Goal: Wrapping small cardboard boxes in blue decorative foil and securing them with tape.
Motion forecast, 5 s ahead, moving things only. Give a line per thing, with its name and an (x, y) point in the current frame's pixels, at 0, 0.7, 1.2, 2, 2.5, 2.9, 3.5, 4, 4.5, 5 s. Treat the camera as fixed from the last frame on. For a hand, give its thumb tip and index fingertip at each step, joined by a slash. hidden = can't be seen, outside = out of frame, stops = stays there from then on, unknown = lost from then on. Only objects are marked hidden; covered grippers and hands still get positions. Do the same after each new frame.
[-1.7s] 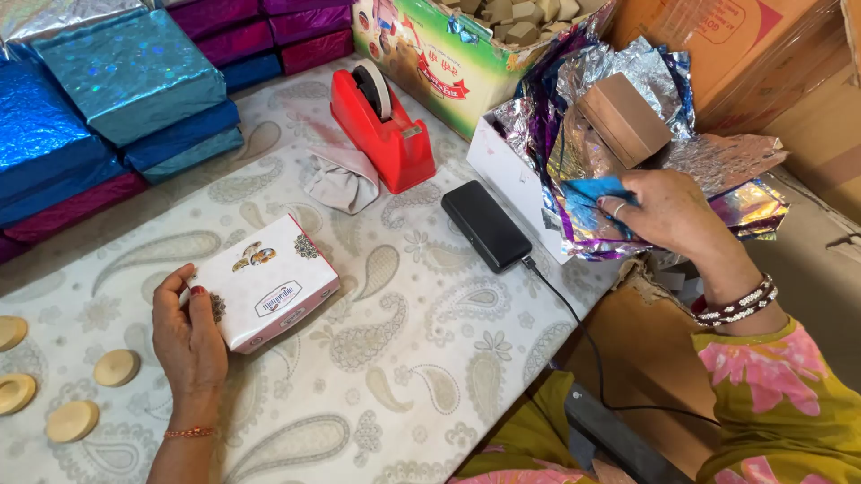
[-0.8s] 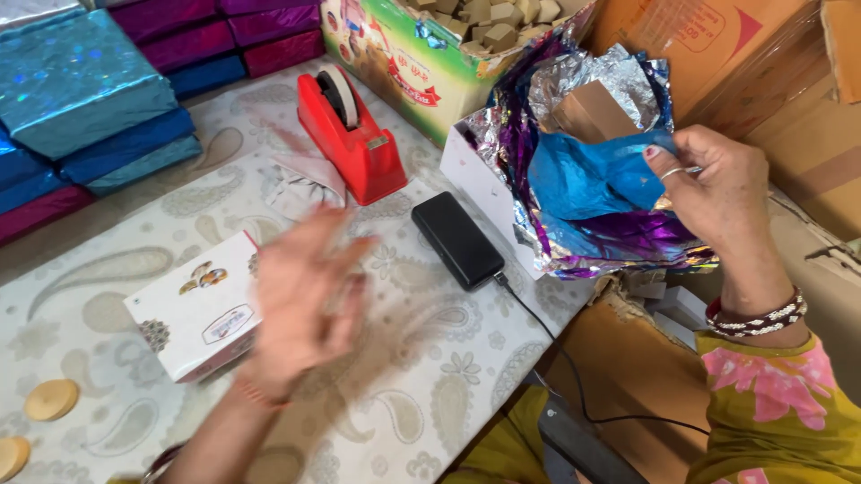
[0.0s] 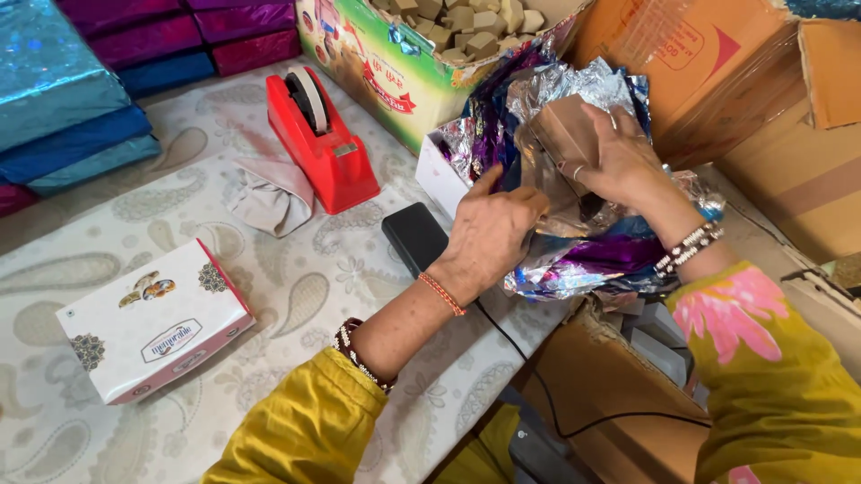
light blue foil sheet with silver back: (558, 202) (535, 166) (429, 157) (427, 195) (430, 231) (453, 213) (425, 232) (407, 218) (369, 221) (314, 222)
purple foil sheet with silver back: (605, 255) (605, 255) (605, 255) (605, 255) (533, 271) (510, 301) hidden (433, 272) (410, 285) (424, 255)
small brown cardboard block: (570, 132) (578, 131) (580, 129) (569, 151) (579, 167) stops
left hand: (520, 222)/(539, 212) (462, 206)/(492, 189) (245, 261)/(278, 237) (303, 307)/(294, 282) (454, 329)/(413, 241) (391, 239)/(386, 239) (336, 222)/(341, 227) (292, 206)/(301, 214) (250, 203)/(262, 206) (190, 206)/(202, 210)
right hand: (569, 169)/(587, 101) (574, 163)/(604, 118) (583, 170)/(607, 116) (575, 172)/(591, 122) (524, 210)/(534, 189) (510, 227)/(512, 208) (488, 221)/(513, 142) (516, 255)/(524, 255) (527, 262)/(528, 255) (551, 253)/(551, 250)

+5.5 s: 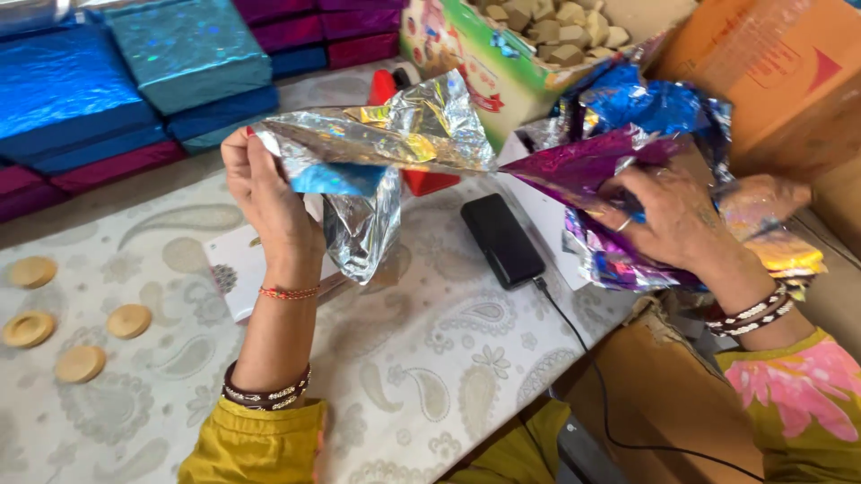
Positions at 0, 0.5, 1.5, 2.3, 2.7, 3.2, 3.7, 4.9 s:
light blue foil sheet with silver back: (370, 155) (221, 306) outside (461, 366) (581, 298) (623, 305) (642, 317) (550, 328)
purple foil sheet with silver back: (592, 175) (541, 191) (551, 183) (589, 164) (637, 132) (655, 132) (631, 148) (585, 161)
small brown cardboard block: (686, 161) (686, 161) (686, 161) (686, 161) hidden hidden hidden (653, 156)
left hand: (251, 135)/(263, 139) (22, 225)/(24, 231) outside/(264, 447) (468, 254)/(469, 239) (602, 228)/(606, 181) (639, 223)/(650, 176) (633, 225)/(635, 192) (551, 256)/(540, 241)
right hand: (598, 216)/(611, 191) (586, 207)/(595, 182) (581, 203)/(594, 172) (639, 212)/(640, 183) (688, 184)/(697, 149) (773, 132)/(762, 149) (700, 186)/(698, 146) (663, 210)/(668, 148)

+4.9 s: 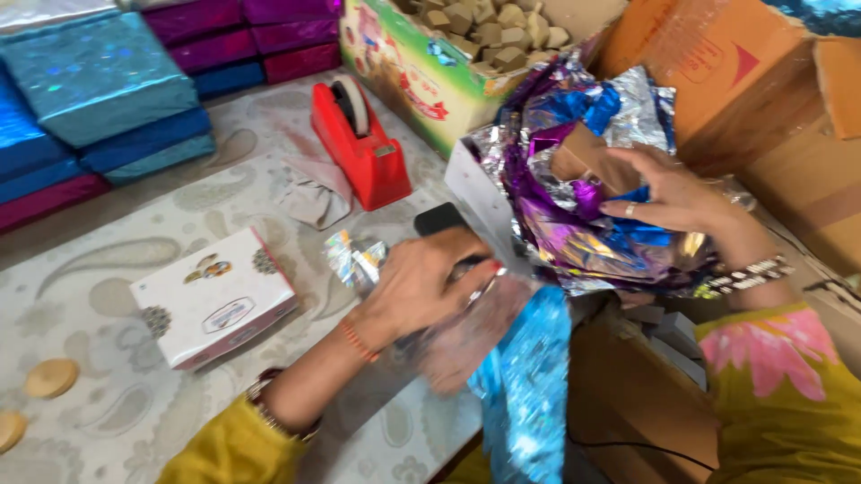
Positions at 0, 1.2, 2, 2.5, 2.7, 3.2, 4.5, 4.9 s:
small white and pink printed box: (214, 297) (214, 297) (214, 297) (214, 297) (214, 297) (188, 288) (205, 214) (205, 214)
light blue foil sheet with silver back: (498, 343) (179, 300) (124, 296) (137, 295) (98, 285) (39, 292) (95, 362) (93, 330)
left hand: (493, 268)/(484, 252) (15, 336)/(45, 342) outside outside outside outside outside outside/(9, 325)

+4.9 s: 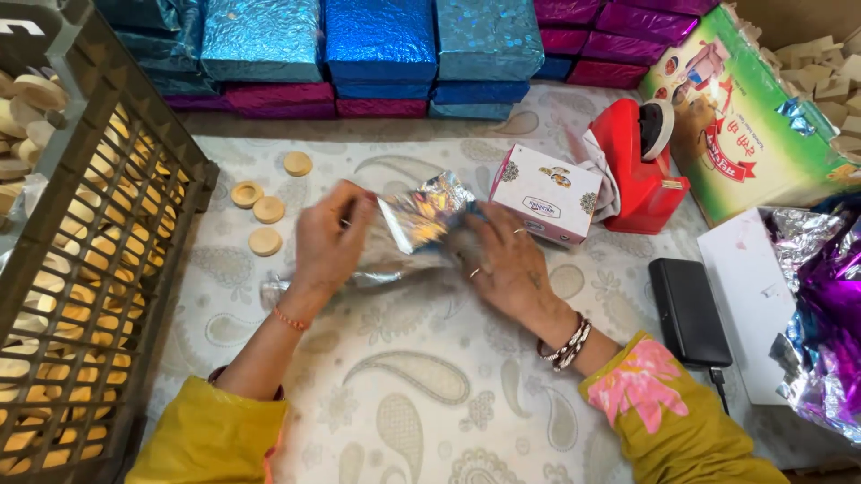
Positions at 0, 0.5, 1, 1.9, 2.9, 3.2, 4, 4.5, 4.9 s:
light blue foil sheet with silver back: (404, 235) (435, 303) (420, 278) (452, 232) (400, 220) (412, 227) (420, 229) (393, 222) (396, 235)
left hand: (364, 198)/(365, 204) (440, 275)/(444, 270) (406, 260)/(407, 219) (395, 243)/(397, 204) (326, 194)/(293, 167) (425, 254)/(424, 227) (418, 260)/(413, 238) (327, 228)/(330, 206) (410, 252)/(413, 219)
right hand: (469, 258)/(467, 220) (456, 272)/(459, 260) (446, 294)/(442, 279) (470, 277)/(464, 242) (472, 266)/(476, 237) (475, 262)/(485, 231) (452, 279)/(449, 256) (454, 274)/(456, 247) (439, 289)/(440, 257)

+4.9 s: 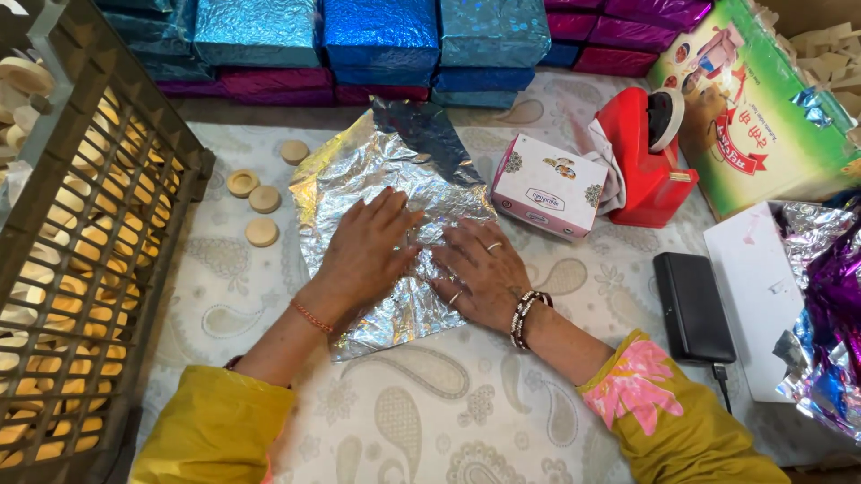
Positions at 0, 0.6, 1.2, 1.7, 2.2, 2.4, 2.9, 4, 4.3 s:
small white and pink printed box: (549, 186) (548, 182) (548, 185) (541, 191) (542, 194) (532, 196) (555, 169) (444, 234) (443, 236)
light blue foil sheet with silver back: (393, 226) (417, 244) (422, 246) (422, 246) (420, 243) (423, 244) (424, 246) (440, 283) (440, 280)
left hand: (408, 244)/(410, 209) (432, 283)/(431, 230) (434, 285)/(433, 231) (428, 272)/(432, 233) (428, 271)/(433, 232) (428, 271)/(433, 233) (429, 271)/(433, 231) (386, 208)/(379, 181) (389, 211)/(393, 193)
right hand: (437, 282)/(438, 249) (520, 210)/(543, 157) (547, 202)/(553, 164) (553, 205)/(583, 166) (552, 202)/(585, 179) (551, 202)/(566, 189) (582, 170)/(569, 173) (479, 266)/(455, 222) (474, 273)/(453, 233)

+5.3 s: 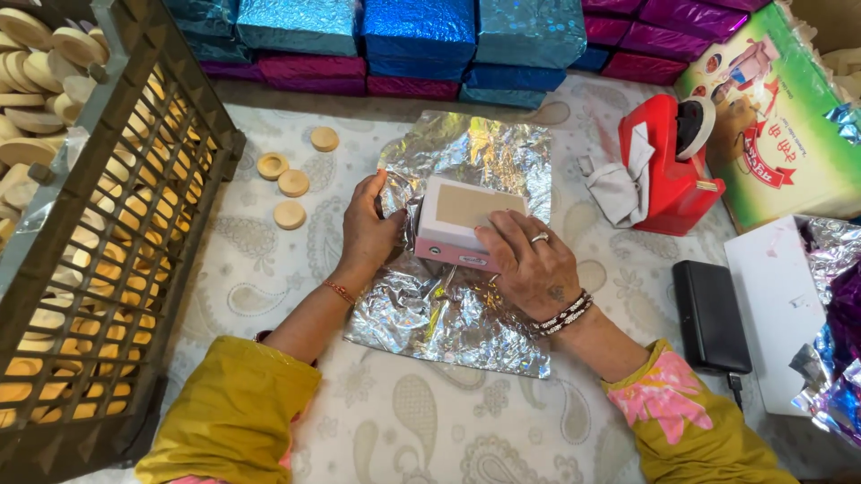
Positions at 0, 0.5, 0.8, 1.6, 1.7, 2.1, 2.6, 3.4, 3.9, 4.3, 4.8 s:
small white and pink printed box: (470, 225) (458, 233) (456, 234) (457, 236) (456, 236) (458, 225) (465, 227) (463, 226) stops
light blue foil sheet with silver back: (457, 262) (455, 251) (463, 261) (456, 261) (456, 259) (466, 219) (460, 245) stops
left hand: (402, 211)/(382, 168) (384, 210)/(378, 168) (416, 205)/(425, 178) (443, 363)/(461, 322) (439, 349)/(451, 326) (459, 281)/(456, 276) (449, 237)/(437, 219) (440, 235)/(434, 205) stops
right hand: (496, 252)/(484, 226) (473, 285)/(463, 255) (475, 286)/(461, 257) (475, 281)/(466, 257) (472, 282)/(466, 257) (510, 267)/(480, 244) (507, 240)/(509, 230) (517, 232)/(524, 203) (530, 234)/(528, 216) (546, 268)/(546, 240) (575, 244)/(576, 238)

